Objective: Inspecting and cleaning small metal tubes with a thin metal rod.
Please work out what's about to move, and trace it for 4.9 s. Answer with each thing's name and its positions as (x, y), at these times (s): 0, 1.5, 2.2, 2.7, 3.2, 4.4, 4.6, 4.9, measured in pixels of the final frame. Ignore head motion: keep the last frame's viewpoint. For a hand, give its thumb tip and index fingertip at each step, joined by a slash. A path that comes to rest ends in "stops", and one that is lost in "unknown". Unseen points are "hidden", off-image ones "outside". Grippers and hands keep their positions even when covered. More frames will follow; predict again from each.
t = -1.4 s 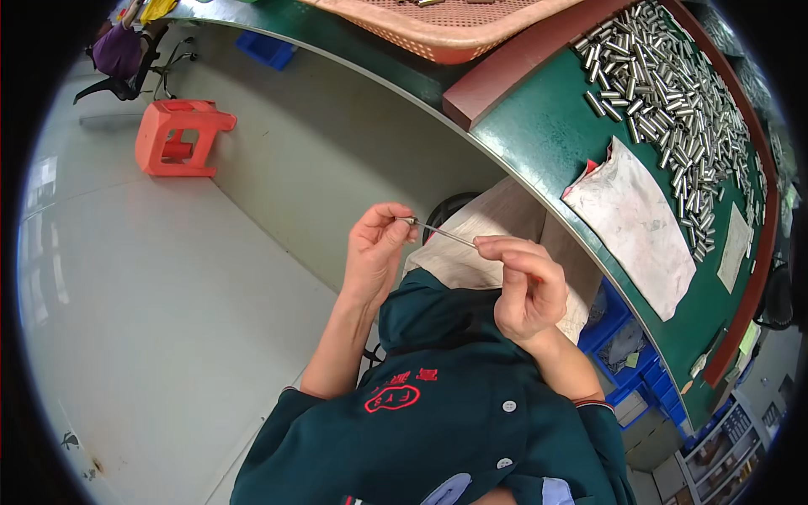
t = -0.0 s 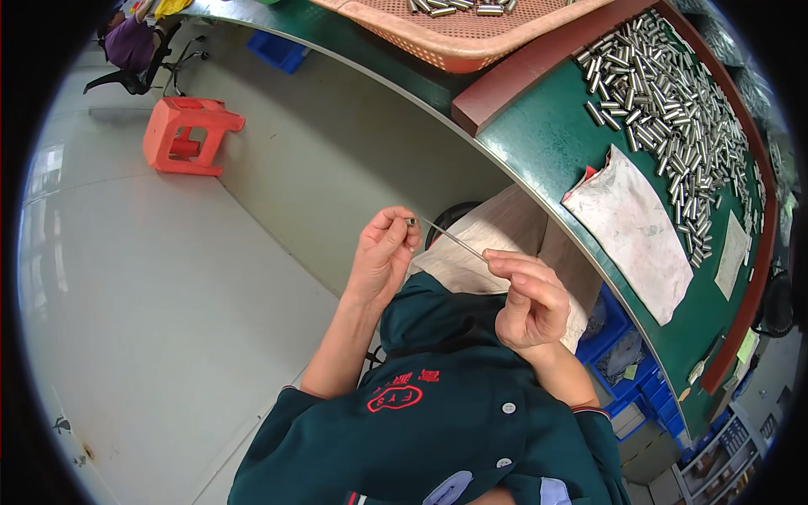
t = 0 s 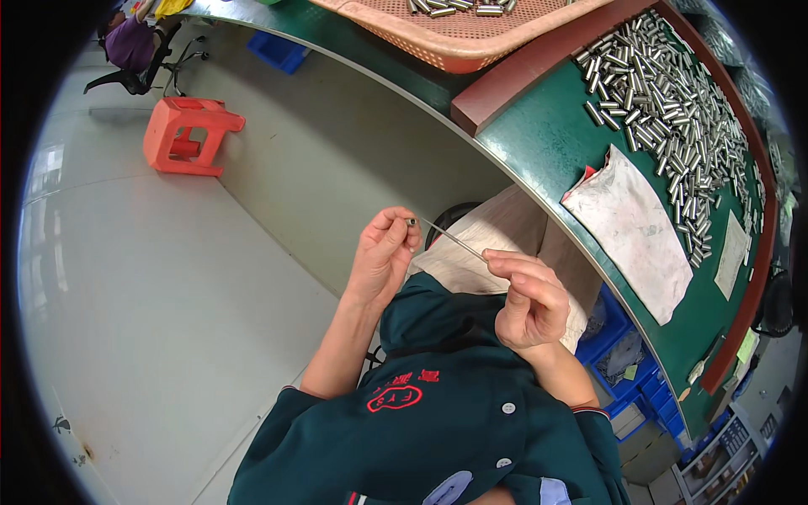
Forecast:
thin metal needle file with red handle: (475, 252) (477, 254) (507, 260) (511, 263) (507, 269) (480, 274) (499, 284) (678, 283)
small metal tube: (410, 222) (408, 219) (421, 220) (434, 221) (432, 227) (421, 229) (417, 209) (545, 198)
left hand: (396, 218)/(405, 217) (390, 215)/(405, 224) (403, 217)/(416, 217) (418, 217)/(430, 222) (424, 223)/(428, 225) (405, 211)/(420, 241) (400, 204)/(412, 217) (534, 200)/(539, 181)
right hand: (499, 279)/(513, 276) (492, 277)/(505, 277) (535, 279)/(537, 276) (531, 276)/(537, 274) (510, 285)/(532, 282) (498, 308)/(497, 310) (511, 338)/(517, 338) (683, 357)/(697, 341)

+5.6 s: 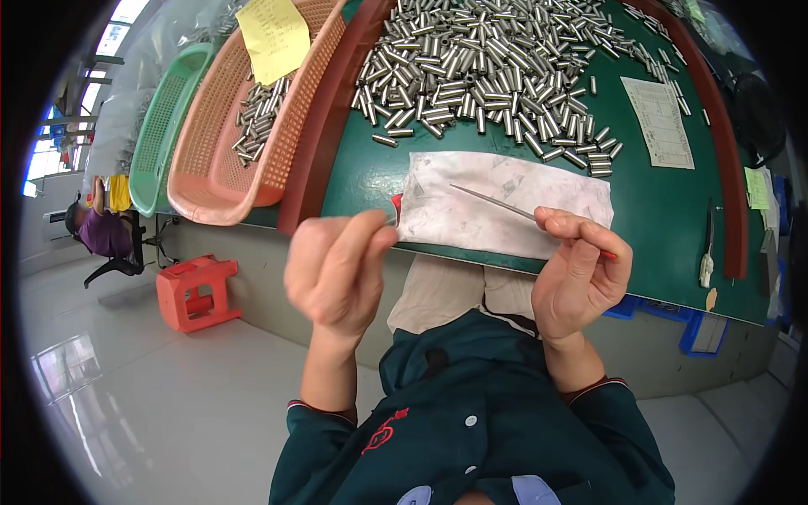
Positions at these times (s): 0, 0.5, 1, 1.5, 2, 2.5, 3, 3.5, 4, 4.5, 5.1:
thin metal needle file with red handle: (530, 217) (525, 230) (520, 227) (515, 223) (516, 219) (519, 213) (520, 213) (522, 216) (526, 216) (524, 224) (519, 233)
small metal tube: (389, 221) (329, 299) (345, 290) (344, 290) (353, 293) (355, 282) (362, 282) (360, 285) (359, 283) (344, 276) (258, 241)
left hand: (402, 216)/(387, 211) (305, 291)/(325, 294) (324, 284)/(339, 282) (325, 286)/(338, 286) (336, 289)/(350, 293) (341, 281)/(355, 288) (345, 282)/(361, 289) (341, 284)/(356, 294) (341, 284)/(355, 291) (322, 278)/(338, 281) (242, 256)/(231, 237)
right hand: (584, 239)/(583, 225) (587, 247)/(582, 230) (580, 244)/(577, 229) (584, 235)/(576, 214) (589, 228)/(576, 207) (594, 225)/(574, 204) (593, 224)/(577, 202) (595, 225)/(579, 203) (597, 226)/(584, 206) (597, 229)/(586, 210) (576, 234)/(573, 217)

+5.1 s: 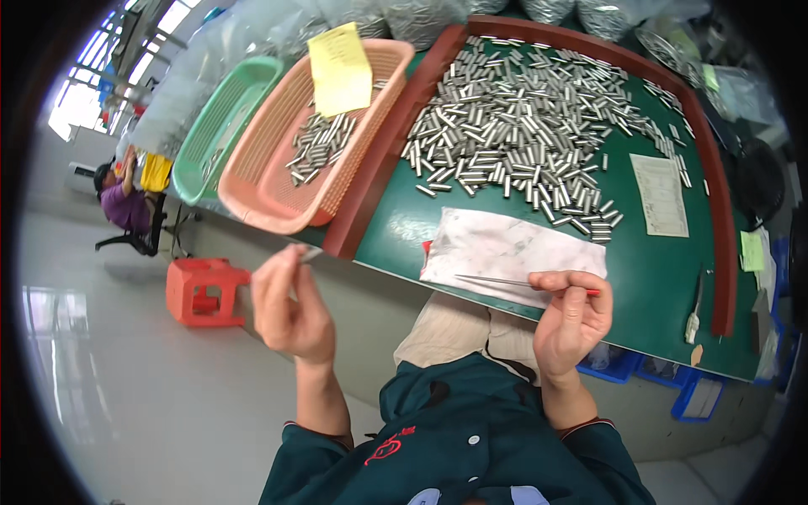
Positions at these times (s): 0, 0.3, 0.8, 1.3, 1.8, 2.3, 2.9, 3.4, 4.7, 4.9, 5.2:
thin metal needle file with red handle: (526, 284) (529, 286) (527, 288) (528, 289) (406, 332) (375, 333) stops
small metal tube: hidden hidden hidden (505, 173) (363, 302) (372, 312) (368, 313) (360, 312) (355, 311) (358, 311) (363, 315)
left hand: (292, 263)/(289, 244) (286, 181)/(280, 161) (504, 184)/(504, 175) (495, 180)/(495, 170) (362, 310)/(358, 302) (372, 321)/(366, 314) (368, 322)/(361, 315) (360, 319)/(355, 314) (343, 316)/(351, 311) (347, 316)/(355, 311) (353, 321)/(359, 316)
right hand: (572, 288)/(571, 275) (567, 291)/(565, 279) (556, 293)/(556, 283) (556, 293)/(556, 283) (426, 370)/(425, 364) (392, 361)/(386, 358) (385, 367)/(387, 352) (388, 358)/(381, 350) (395, 351)/(386, 345) (395, 350)/(387, 343) (389, 356)/(387, 346)

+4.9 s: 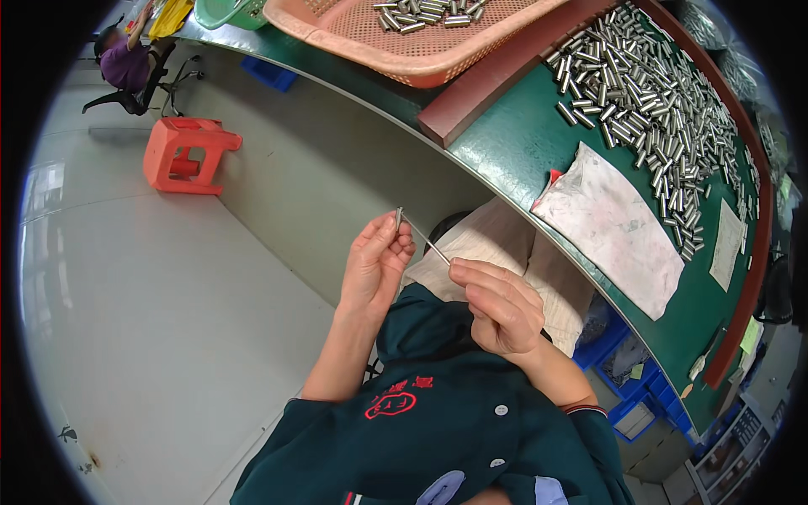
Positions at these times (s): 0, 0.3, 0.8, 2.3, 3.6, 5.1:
small metal tube: (399, 217) (405, 225) (395, 221) (395, 229) stops
left hand: (383, 220)/(393, 216) (390, 229)/(399, 224) (381, 226)/(390, 219) (379, 228)/(390, 226) (382, 227)/(394, 230) (382, 221)/(390, 243)
right hand: (466, 292)/(467, 283) (453, 297)/(463, 286) (457, 289)/(460, 284) (473, 293)/(477, 296) (484, 295)/(490, 293) (458, 298)/(457, 300)

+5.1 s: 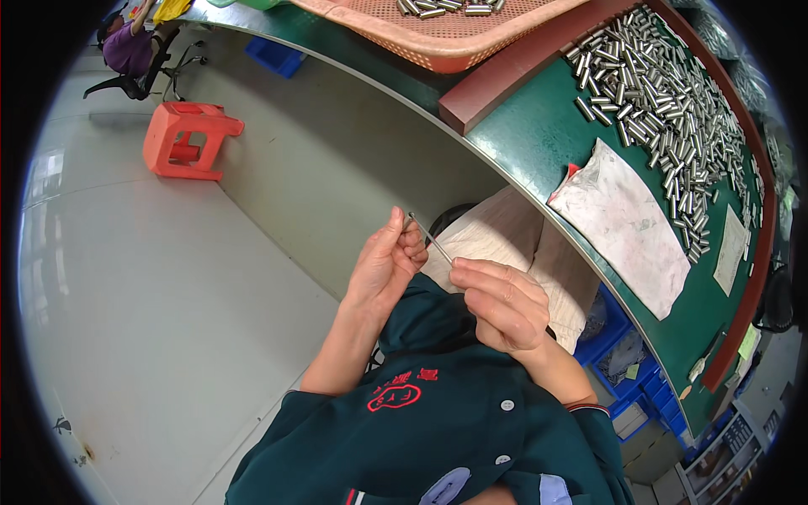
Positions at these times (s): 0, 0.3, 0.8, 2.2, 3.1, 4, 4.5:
thin metal needle file with red handle: (451, 261) (462, 256) (457, 279) (487, 248) (567, 279) (529, 270) (527, 268)
small metal tube: (407, 222) (412, 224) (415, 221) (415, 216) hidden (429, 236) (432, 222)
left hand: (392, 208)/(400, 232) (395, 210)/(408, 234) (396, 209)/(408, 230) (402, 210)/(417, 216) (410, 487)/(480, 465) (416, 227)/(425, 232) (420, 223)/(430, 215)
right hand: (471, 290)/(472, 291) (479, 287)/(488, 278) (462, 332)/(465, 325) (517, 270)/(522, 261) (616, 340)/(622, 317) (579, 317)/(579, 296) (574, 310)/(573, 288)

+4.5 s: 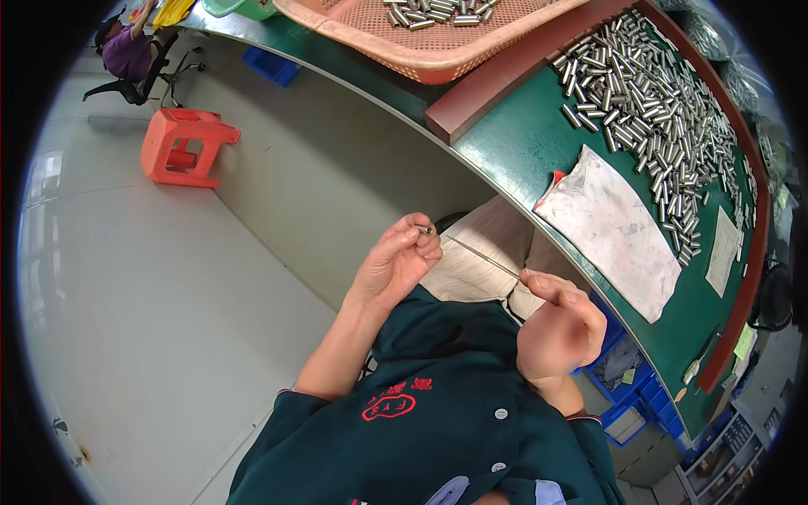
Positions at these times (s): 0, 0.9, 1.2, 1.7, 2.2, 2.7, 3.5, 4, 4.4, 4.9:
thin metal needle file with red handle: (514, 274) (499, 273) (490, 268) (483, 263) (480, 280) (509, 270) (657, 289) (665, 295) stops
small metal tube: (423, 230) (424, 225) (427, 227) (424, 224) (417, 216) (438, 215) hidden hidden hidden hidden
left hand: (410, 231)/(421, 223) (408, 225)/(420, 220) (412, 228)/(421, 221) (417, 232)/(424, 220) (415, 222)/(419, 208) (428, 219)/(433, 210) outside (672, 146)/(663, 136) (664, 157)/(669, 157) (676, 164)/(683, 158)
right hand: (561, 314)/(559, 293) (519, 310)/(529, 307) (516, 297)/(524, 294) (503, 293)/(511, 292) (497, 319)/(504, 321) (534, 308)/(543, 309) (672, 305)/(677, 296) (673, 304)/(680, 294) (669, 307)/(677, 301) (661, 301)/(671, 300)

